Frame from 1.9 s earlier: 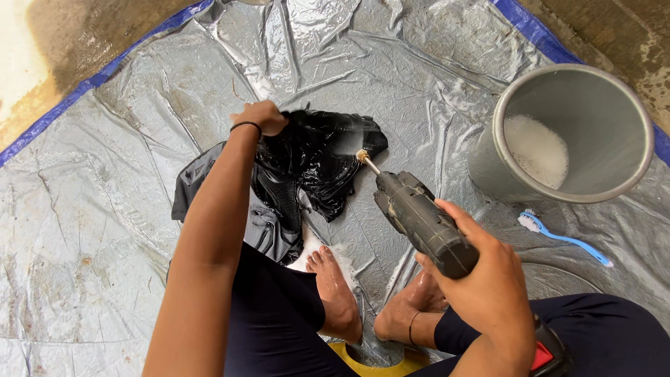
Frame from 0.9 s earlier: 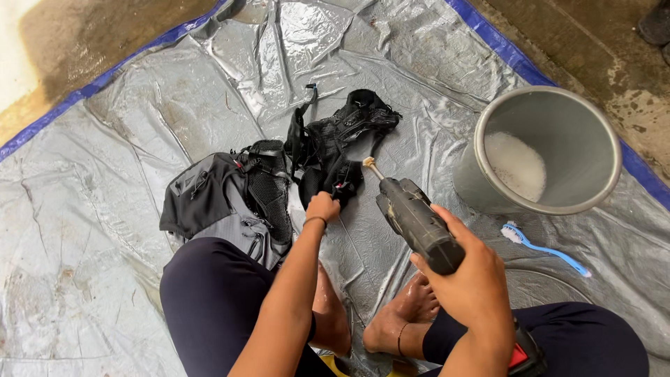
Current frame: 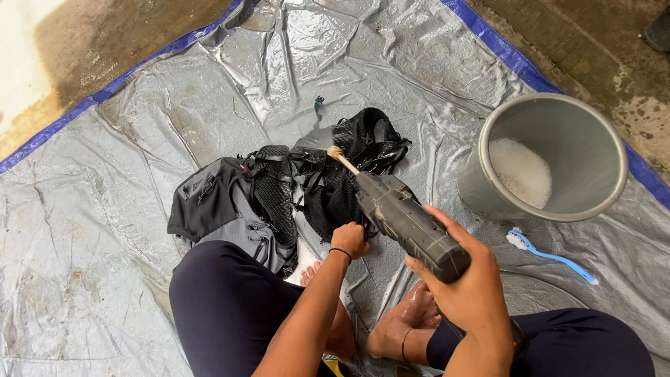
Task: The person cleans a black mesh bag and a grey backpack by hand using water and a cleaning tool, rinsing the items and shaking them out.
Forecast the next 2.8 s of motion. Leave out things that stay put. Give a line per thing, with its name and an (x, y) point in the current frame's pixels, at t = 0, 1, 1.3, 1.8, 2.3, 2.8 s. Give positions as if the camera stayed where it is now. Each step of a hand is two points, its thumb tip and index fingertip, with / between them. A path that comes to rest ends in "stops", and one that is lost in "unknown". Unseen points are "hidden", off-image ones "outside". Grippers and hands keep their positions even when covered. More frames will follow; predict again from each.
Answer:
black mesh bag: (345, 168) (358, 173) (359, 173) (358, 173) (355, 177) (350, 177)
black cordless pressure washer gun: (406, 222) (426, 242) (426, 245) (433, 230) (427, 232) (433, 226)
left hand: (368, 236)/(361, 240) (370, 241)/(377, 222) (375, 240)/(376, 223) (365, 217)/(369, 210) (299, 214)/(275, 209) (385, 188)/(351, 185)
right hand: (408, 266)/(423, 214) (433, 279)/(443, 229) (433, 282)/(443, 230) (435, 267)/(451, 222) (433, 273)/(442, 231) (433, 266)/(450, 221)

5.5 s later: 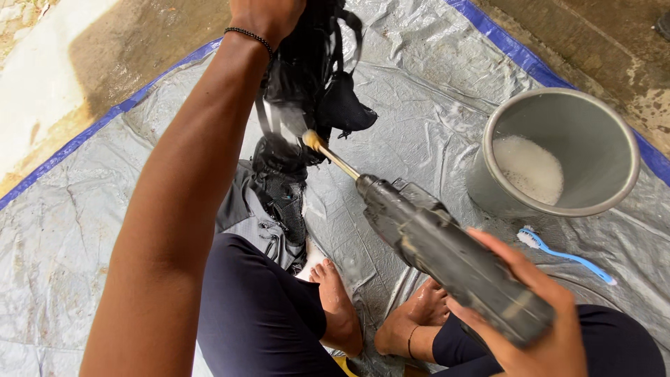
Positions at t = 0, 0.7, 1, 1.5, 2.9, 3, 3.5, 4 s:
black mesh bag: hidden (341, 92) (353, 122) (342, 137) (324, 159) (324, 151) stops
black cordless pressure washer gun: (445, 254) (464, 239) (491, 257) (472, 241) (416, 237) (416, 236) (411, 231) (403, 217)
right hand: (449, 309)/(471, 237) (457, 283)/(489, 223) (482, 308)/(527, 242) (471, 288)/(489, 231) (422, 272)/(428, 221) (421, 271)/(428, 222) (417, 268)/(422, 217) (408, 253)/(414, 208)

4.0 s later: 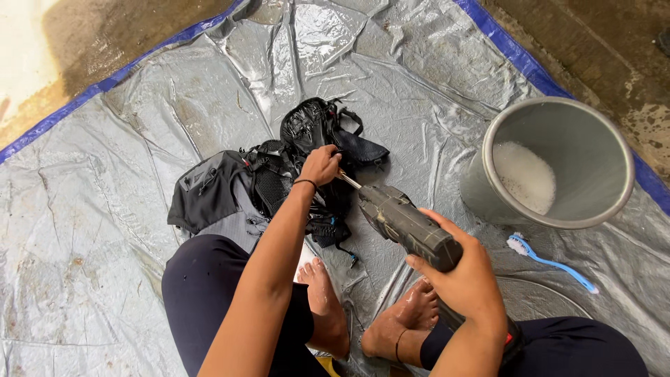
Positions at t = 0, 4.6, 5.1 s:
black mesh bag: (322, 149) (332, 81) (328, 76)
black cordless pressure washer gun: (406, 225) (451, 211) (458, 217)
left hand: (343, 157)/(335, 165) outside outside
right hand: (410, 263)/(418, 216) (449, 250)/(472, 207) (456, 256)/(479, 213)

